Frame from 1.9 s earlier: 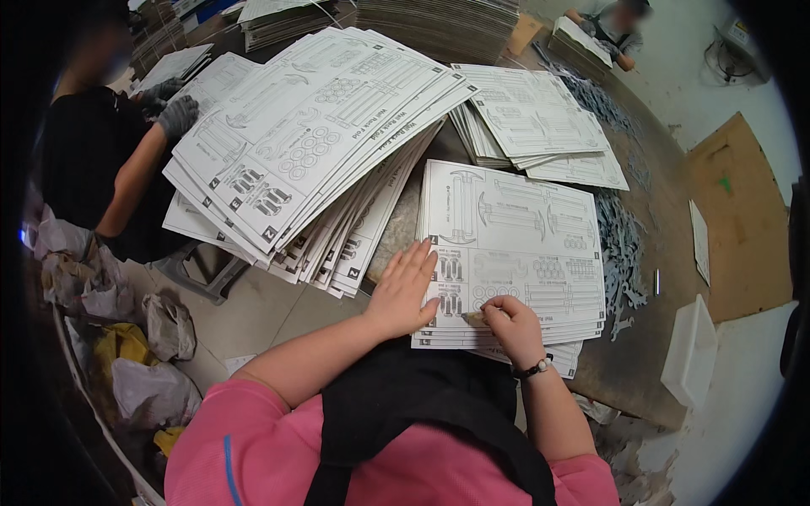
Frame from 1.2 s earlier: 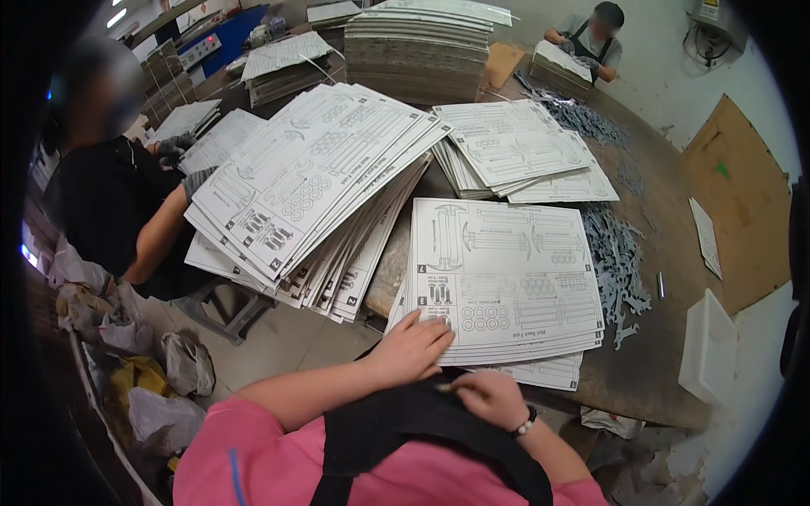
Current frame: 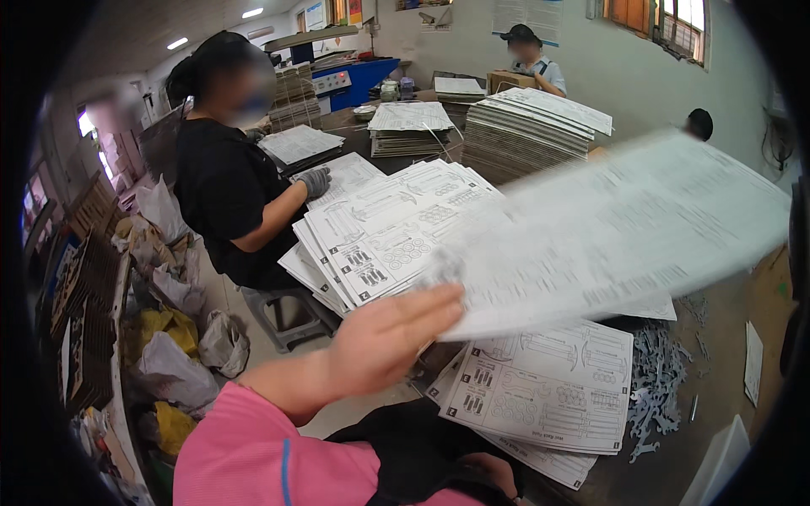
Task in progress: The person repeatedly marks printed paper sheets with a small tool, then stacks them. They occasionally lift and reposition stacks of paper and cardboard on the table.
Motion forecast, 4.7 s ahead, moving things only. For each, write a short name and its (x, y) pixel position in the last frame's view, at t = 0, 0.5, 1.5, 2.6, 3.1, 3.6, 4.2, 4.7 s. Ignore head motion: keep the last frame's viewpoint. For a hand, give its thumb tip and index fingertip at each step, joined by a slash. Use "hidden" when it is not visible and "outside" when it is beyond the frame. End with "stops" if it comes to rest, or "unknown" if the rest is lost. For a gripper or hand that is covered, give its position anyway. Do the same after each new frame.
small tape-wrapped pointed tool: hidden (470, 452) hidden (498, 394) (502, 394) (497, 394) (487, 401) hidden
printed white cardboard sheet: (601, 240) (416, 229) stops
left hand: (420, 328)/(458, 302) (429, 352)/(441, 325) (471, 404)/(478, 359) (472, 402)/(478, 357) (471, 401)/(478, 356) (469, 394)/(477, 356) stops
right hand: (464, 465)/(459, 460) (473, 458)/(477, 446) (489, 382)/(494, 379) (511, 389)/(513, 389) (514, 391)/(517, 389) (501, 395)/(504, 393) (493, 400)/(497, 398) (480, 405)/(486, 409)

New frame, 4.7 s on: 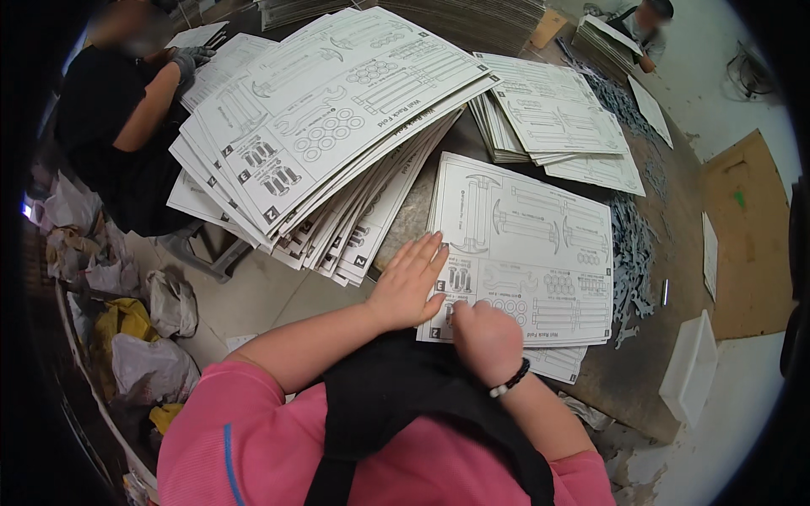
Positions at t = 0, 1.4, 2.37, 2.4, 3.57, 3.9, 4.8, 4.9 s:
small tape-wrapped pointed tool: hidden hidden (496, 393) (498, 391) (494, 343) (487, 267) (493, 271) (492, 274)
printed white cardboard sheet: (521, 250) (524, 252) (550, 262) (559, 261) (335, 104) stops
left hand: (440, 296)/(442, 249) (441, 341)/(454, 296) (467, 342)/(491, 325) (476, 341)/(498, 321) (439, 317)/(446, 278) (442, 318)/(450, 268) stops
right hand: (461, 314)/(469, 318) (465, 338)/(471, 338) (494, 397)/(491, 386) (495, 396)/(493, 384) (501, 349)/(500, 336) (497, 269)/(498, 265) (504, 261)/(504, 261) (484, 272)/(489, 269)

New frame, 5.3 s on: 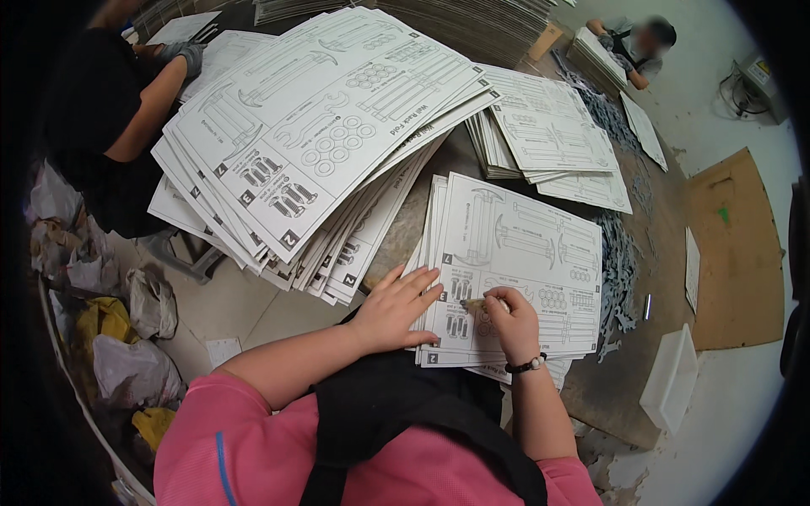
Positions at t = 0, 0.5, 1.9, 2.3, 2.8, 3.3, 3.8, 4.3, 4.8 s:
small tape-wrapped pointed tool: (476, 306) (480, 302) (475, 319) (468, 324) (474, 336) (481, 348) (487, 360) (464, 381) (440, 400)
printed white cardboard sheet: (519, 269) (519, 269) (519, 269) (519, 269) (519, 269) (519, 269) (528, 280) (693, 274) (376, 101)
right hand: (488, 299)/(487, 294) (493, 299)/(492, 294) (488, 315)/(487, 310) (474, 327)/(477, 320) (458, 343)/(461, 337) (463, 348)/(466, 345) (498, 370)/(499, 361) (453, 412)/(446, 403) (446, 402)/(438, 391)

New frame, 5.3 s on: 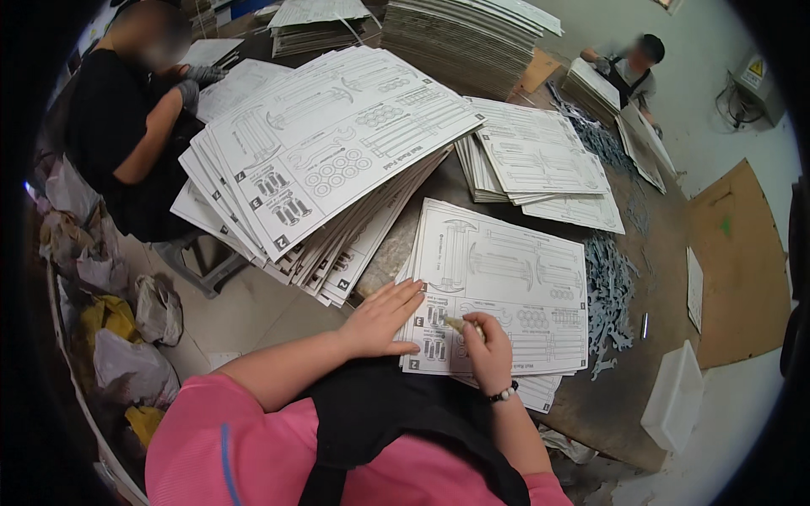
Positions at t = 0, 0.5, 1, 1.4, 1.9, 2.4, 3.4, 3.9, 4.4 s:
small tape-wrapped pointed tool: (457, 324) (384, 254) (323, 191) (370, 260) (365, 234) (373, 215) (479, 463) hidden hidden
gray plastic stool with taped seat: (202, 263) (202, 263) (202, 263) (202, 263) (202, 263) (202, 263) (202, 263) (202, 263) (154, 260)
left hand: (415, 347)/(420, 294) (419, 352)/(423, 295) (419, 352)/(422, 297) (418, 350)/(423, 295) (419, 352)/(423, 297) (417, 349)/(421, 294) (416, 326)/(422, 282) (431, 328)/(434, 284) (147, 299)/(143, 305)
right hand: (465, 329)/(465, 321) (440, 312)/(444, 310) (469, 306)/(469, 307) (459, 318)/(460, 315) (460, 323)/(460, 319) (475, 324)/(472, 324) (484, 311)/(483, 292) (488, 311)/(509, 278) (219, 276)/(214, 259)

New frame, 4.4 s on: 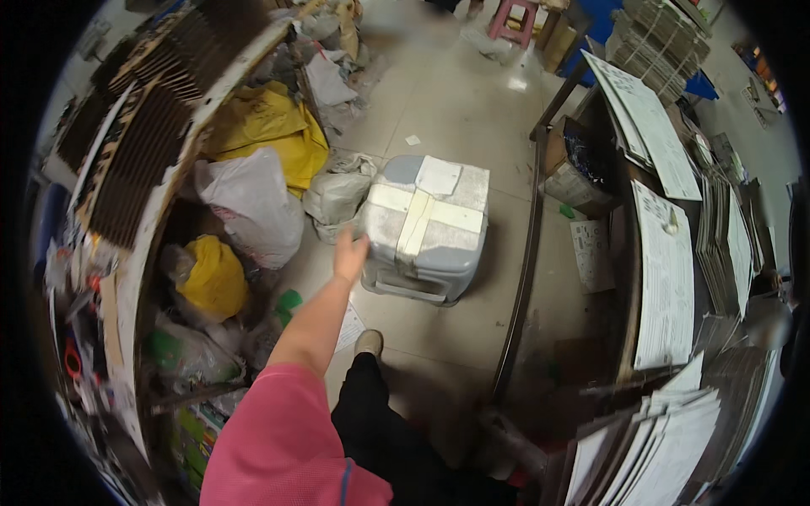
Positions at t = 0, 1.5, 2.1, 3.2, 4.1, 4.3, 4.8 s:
gray plastic stool with taped seat: (424, 228) (446, 210) (438, 244) stops
left hand: (370, 244)/(356, 231) (486, 233)/(496, 210) unknown
right hand: (502, 445)/(516, 427) (439, 416)/(446, 399) outside outside outside outside outside

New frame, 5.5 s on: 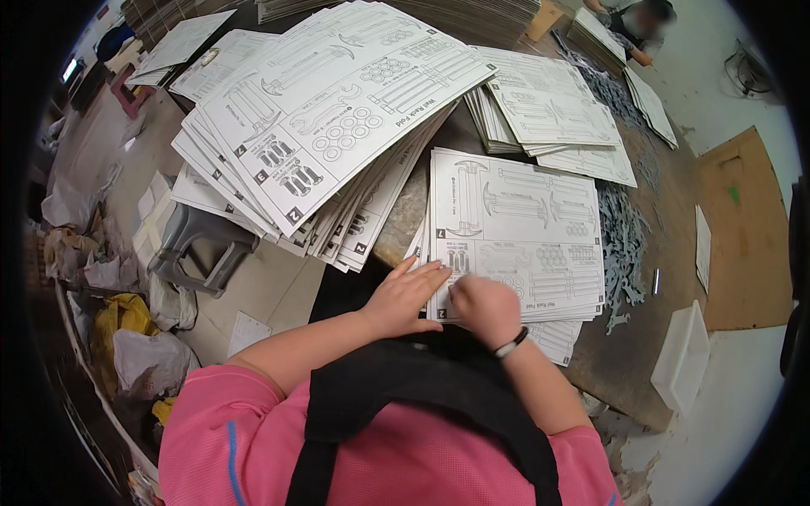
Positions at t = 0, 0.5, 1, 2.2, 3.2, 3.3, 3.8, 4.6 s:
small tape-wrapped pointed tool: hidden (488, 309) (473, 313) (575, 439) (507, 317) (475, 268) (445, 239) hidden
printed white cardboard sheet: (516, 235) (516, 235) (516, 235) (531, 255) (324, 102) stops
right hand: (465, 289)/(468, 289) (494, 300)/(494, 303) (484, 304)/(483, 303) (448, 376)/(443, 368) (493, 295)/(488, 289) (479, 262)/(477, 259) (462, 252)/(468, 256) (463, 263)/(468, 264)

